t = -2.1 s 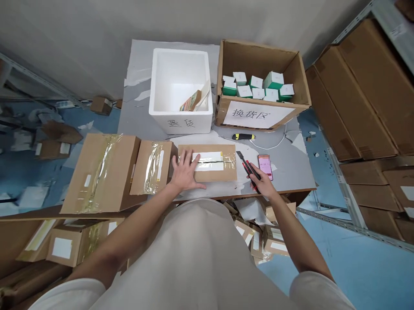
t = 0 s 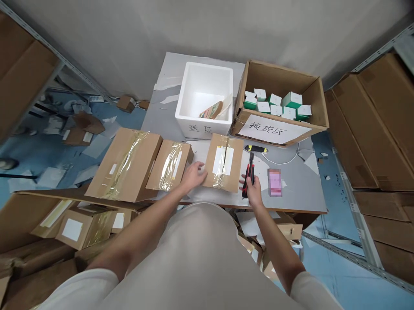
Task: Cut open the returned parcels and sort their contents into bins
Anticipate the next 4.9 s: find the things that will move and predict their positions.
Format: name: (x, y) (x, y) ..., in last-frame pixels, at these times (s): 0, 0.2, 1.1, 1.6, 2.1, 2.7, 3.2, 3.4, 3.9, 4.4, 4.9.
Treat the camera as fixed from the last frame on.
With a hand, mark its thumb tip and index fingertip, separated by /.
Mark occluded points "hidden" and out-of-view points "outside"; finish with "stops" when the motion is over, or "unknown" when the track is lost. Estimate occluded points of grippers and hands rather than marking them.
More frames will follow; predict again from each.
red and black utility knife: (248, 175) (243, 193) (261, 170) (260, 186) (262, 191) (264, 205) (272, 200) (265, 184) (250, 176) (248, 192) (248, 192)
left hand: (207, 170)/(205, 164) (215, 148)/(213, 135) (207, 178)/(198, 164) (219, 186)/(216, 160) (221, 188)/(215, 160) unknown
right hand: (247, 177)/(247, 177) (243, 194)/(241, 193) (259, 172)/(257, 170) (261, 189)/(260, 178) (264, 196)/(260, 185) (264, 210)/(261, 197) (273, 205)/(272, 191) (265, 194)/(270, 181) (245, 184)/(252, 175) (236, 151)/(237, 150) (239, 155)/(234, 149)

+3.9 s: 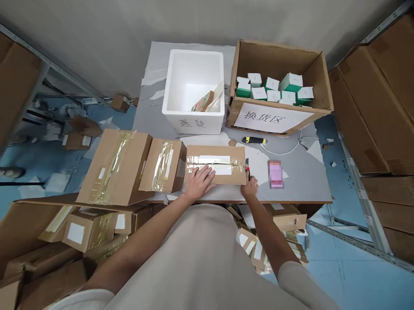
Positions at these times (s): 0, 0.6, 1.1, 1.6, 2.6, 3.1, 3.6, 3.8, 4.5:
red and black utility knife: (247, 171) (243, 188) stops
left hand: (214, 185)/(216, 174) (215, 186)/(216, 174) (205, 187)/(204, 155) (186, 177)/(195, 141) (212, 179)/(213, 165) (189, 182)/(196, 145) (191, 180)/(196, 145) (192, 180)/(196, 145) (190, 180)/(189, 142)
right hand: (244, 179)/(251, 169) (230, 145)/(232, 144) (232, 149)/(227, 143) (233, 179)/(232, 172) (222, 170)/(221, 164) (240, 182)/(232, 146) (226, 168)/(226, 150) (223, 169)/(222, 152) (226, 164)/(232, 152)

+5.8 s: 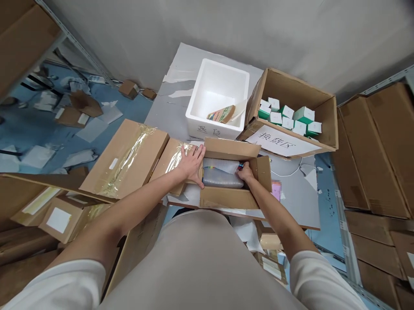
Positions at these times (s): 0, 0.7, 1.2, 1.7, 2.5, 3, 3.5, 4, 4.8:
long taped cardboard parcel: (230, 177) (230, 174) (257, 184) stops
blue children's book: (222, 171) (227, 166) (267, 163) (238, 167) (233, 172) (236, 169) (222, 172) (228, 161) (209, 104)
left hand: (204, 186)/(206, 149) (204, 189)/(207, 151) (234, 163)/(229, 163) (218, 178)/(218, 166) (186, 187)/(221, 179) (202, 181)/(205, 168) (204, 186)/(222, 190) (200, 175)/(199, 163) (214, 97)/(210, 94)
right hand: (238, 171)/(242, 165) (247, 165)/(243, 161) (295, 141)/(292, 115) (266, 168)/(261, 160) (275, 142)/(271, 141) (283, 138)/(273, 137) (263, 147)/(261, 142) (261, 135)/(260, 134) (255, 170)/(252, 165)

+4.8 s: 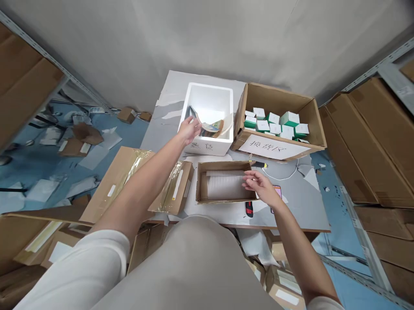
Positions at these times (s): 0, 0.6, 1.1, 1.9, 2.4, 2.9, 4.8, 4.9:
long taped cardboard parcel: (224, 183) (225, 188) (221, 200) (228, 184) (229, 179) (232, 190) (225, 196) (226, 197)
red and black utility knife: (249, 208) (249, 208) (249, 208) (249, 208) hidden hidden hidden (260, 190)
white foam wrapping sheet: (225, 185) (218, 179) (207, 178) (193, 177) (189, 168) (188, 172) (179, 181) (181, 179)
left hand: (200, 117)/(198, 114) (209, 193)/(204, 159) unknown
right hand: (247, 181)/(245, 175) (232, 184)/(228, 184) (248, 183)/(248, 161) (240, 201)/(247, 192) (260, 209)/(265, 194) (249, 212)/(273, 197) (252, 206)/(255, 197) (261, 199)/(265, 189)

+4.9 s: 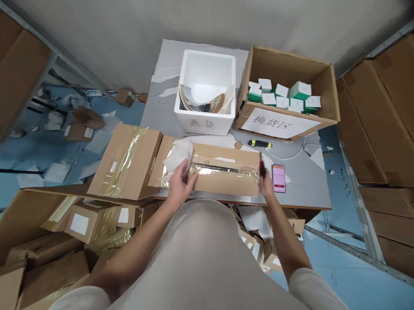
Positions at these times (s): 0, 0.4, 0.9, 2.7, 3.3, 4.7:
long taped cardboard parcel: (224, 170) (222, 171) (225, 172) (231, 174) (251, 178) hidden
red and black utility knife: (262, 167) (218, 170) (223, 172) hidden hidden (255, 173)
white foam wrapping sheet: (179, 155) (179, 158) (182, 160) (192, 154) (190, 145) hidden
small taped cardboard parcel: (162, 164) (162, 164) (162, 164) (162, 164) (162, 164) (176, 165)
left hand: (197, 176)/(187, 160) (205, 184)/(194, 167) (201, 177)/(198, 170) (205, 174)/(205, 170) (209, 183)/(202, 183) (185, 183)/(179, 170)
right hand: (262, 176)/(267, 166) (239, 175)/(220, 168) (253, 175)/(231, 171) (258, 179)/(259, 173) (272, 218)/(280, 209) (277, 194)/(287, 183)

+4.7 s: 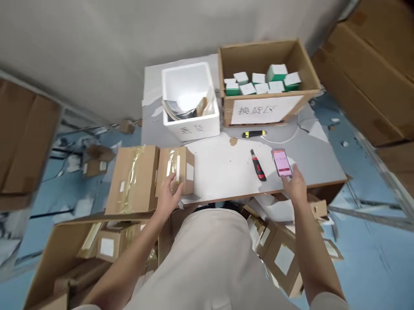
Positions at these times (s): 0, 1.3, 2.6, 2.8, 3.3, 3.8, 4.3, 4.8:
small taped cardboard parcel: (175, 171) (218, 164) (217, 167) (217, 167) (218, 169) (217, 161) (216, 161) (216, 170)
left hand: (185, 186)/(178, 175) (202, 173)/(197, 162) (194, 181)/(194, 172) (198, 187)/(196, 175) (193, 174)/(196, 175) (195, 166)/(196, 163) (199, 179)/(198, 170) (194, 170)/(198, 172)
right hand: (278, 176)/(285, 163) (240, 177)/(244, 166) (242, 173)/(242, 166) (240, 180)/(239, 169) (240, 167)/(240, 171) unknown

